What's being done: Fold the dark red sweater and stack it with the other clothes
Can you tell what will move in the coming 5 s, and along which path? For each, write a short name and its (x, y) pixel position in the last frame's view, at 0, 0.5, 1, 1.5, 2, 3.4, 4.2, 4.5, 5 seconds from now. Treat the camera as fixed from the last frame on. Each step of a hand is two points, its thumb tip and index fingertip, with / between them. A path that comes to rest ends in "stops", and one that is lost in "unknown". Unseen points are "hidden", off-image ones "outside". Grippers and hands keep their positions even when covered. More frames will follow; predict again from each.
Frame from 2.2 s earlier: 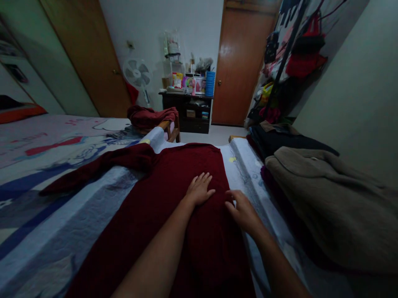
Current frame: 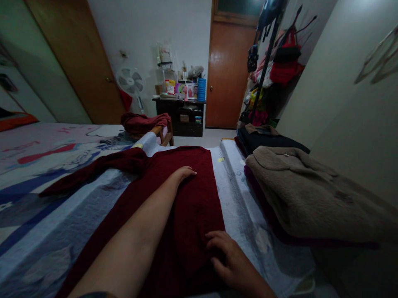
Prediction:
left hand: (196, 174)/(194, 170) (197, 176)/(196, 173) (198, 172)/(198, 170) (198, 172)/(200, 164) (207, 189)/(205, 179) (206, 240)/(207, 216) (209, 255)/(211, 227) (194, 199)/(197, 189) (197, 172)/(194, 168)
right hand: (219, 263)/(207, 253) (220, 263)/(207, 252) (220, 264)/(208, 252) (216, 258)/(208, 252) (217, 266)/(208, 255) (219, 261)/(214, 247) (209, 206)/(207, 195) stops

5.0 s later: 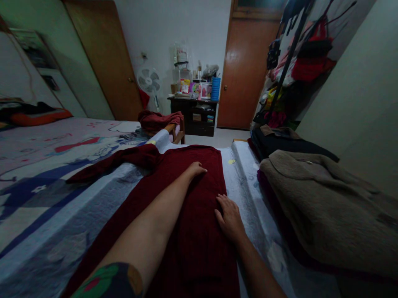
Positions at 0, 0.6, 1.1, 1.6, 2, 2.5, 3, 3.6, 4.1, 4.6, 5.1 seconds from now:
left hand: (207, 172)/(204, 168) (211, 173)/(210, 174) (209, 177)/(207, 171) (213, 182)/(213, 173) (214, 181)/(211, 173) (211, 183)/(207, 170) (212, 185)/(205, 172) (213, 185)/(205, 172) (213, 185)/(205, 172) (207, 178)/(204, 172) (206, 180)/(202, 171)
right hand: (217, 210)/(215, 197) (218, 210)/(215, 198) (218, 210)/(216, 197) (218, 210)/(218, 196) (218, 209)/(217, 197) (214, 172)/(210, 165) (207, 165)/(209, 159) (207, 161)/(211, 156) (209, 158)/(214, 153) (208, 165)/(209, 159) (208, 164)/(211, 158)

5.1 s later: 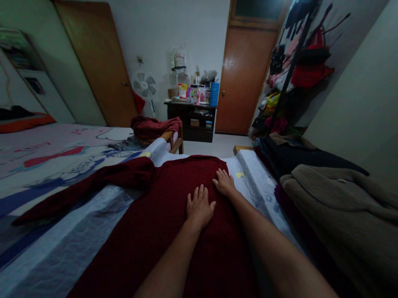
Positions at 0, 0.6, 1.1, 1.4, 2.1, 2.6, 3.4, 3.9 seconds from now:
left hand: (214, 202)/(207, 189) (213, 201)/(207, 189) (208, 199)/(206, 189) (208, 200)/(205, 189) (227, 190)/(222, 181) (224, 178)/(222, 171) (211, 228)/(207, 210) (213, 231)/(207, 210)
right hand: (213, 180)/(216, 171) (215, 186)/(217, 176) (219, 202)/(218, 189) (224, 229)/(220, 213) (224, 234)/(221, 219) (225, 235)/(221, 218) (225, 234)/(222, 220) (224, 261)/(220, 236)

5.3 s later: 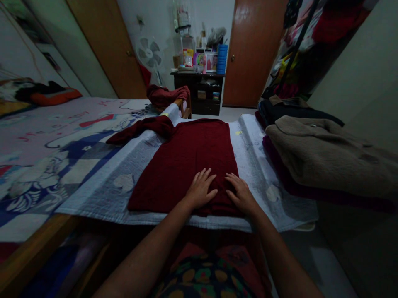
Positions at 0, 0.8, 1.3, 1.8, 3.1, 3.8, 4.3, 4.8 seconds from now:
left hand: (216, 191)/(216, 176) (215, 195)/(218, 194) (214, 203)/(217, 199) (214, 191)/(218, 193) (212, 191)/(214, 191) (211, 196)/(212, 191) (213, 189)/(214, 194) (222, 201)/(225, 187)
right hand: (228, 191)/(223, 179) (226, 199)/(224, 183) (227, 204)/(224, 198) (227, 191)/(225, 197) (231, 192)/(228, 191) (230, 196)/(226, 188) (229, 199)/(225, 200) (226, 177)/(223, 167)

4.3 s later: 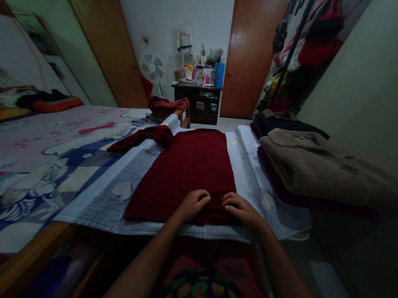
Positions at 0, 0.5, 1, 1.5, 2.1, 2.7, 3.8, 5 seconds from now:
left hand: (211, 197)/(211, 202) (220, 209)/(222, 196) (213, 195)/(211, 181) (213, 200)/(210, 182) (213, 200)/(209, 182) (212, 200)/(209, 182) (212, 199)/(209, 182) (193, 171)/(195, 163)
right hand: (226, 208)/(222, 209) (223, 185)/(221, 176) (216, 173)/(216, 163) (212, 175)/(215, 166) (213, 175)/(215, 166) (212, 175)/(215, 166) (213, 175)/(216, 166) (209, 159)/(212, 152)

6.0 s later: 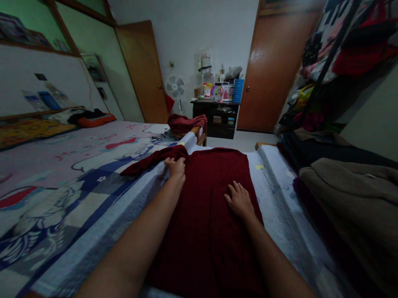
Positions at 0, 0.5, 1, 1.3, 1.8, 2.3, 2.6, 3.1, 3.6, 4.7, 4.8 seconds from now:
dark red sweater: (207, 212) (208, 212) (208, 214) (209, 214) (207, 217) (209, 219) (210, 222) (212, 217) (215, 218) (221, 221) (224, 222)
left hand: (184, 158)/(172, 156) (186, 154)/(188, 155) (197, 176)/(190, 175) (180, 168)/(179, 169) (235, 220)/(233, 197) (185, 217)/(184, 202) (172, 216)/(171, 203) (166, 213)/(169, 202) (163, 228)/(175, 212) (181, 238)/(193, 206) (194, 246)/(202, 209)
right hand: (226, 195)/(229, 185) (226, 195)/(229, 185) (226, 195)/(229, 185) (226, 195)/(229, 185) (238, 179)/(232, 182) (237, 206)/(236, 190) (254, 189)/(248, 180) (257, 196)/(260, 194) (257, 199)/(257, 197) (279, 175)/(282, 165) (277, 179)/(280, 171)

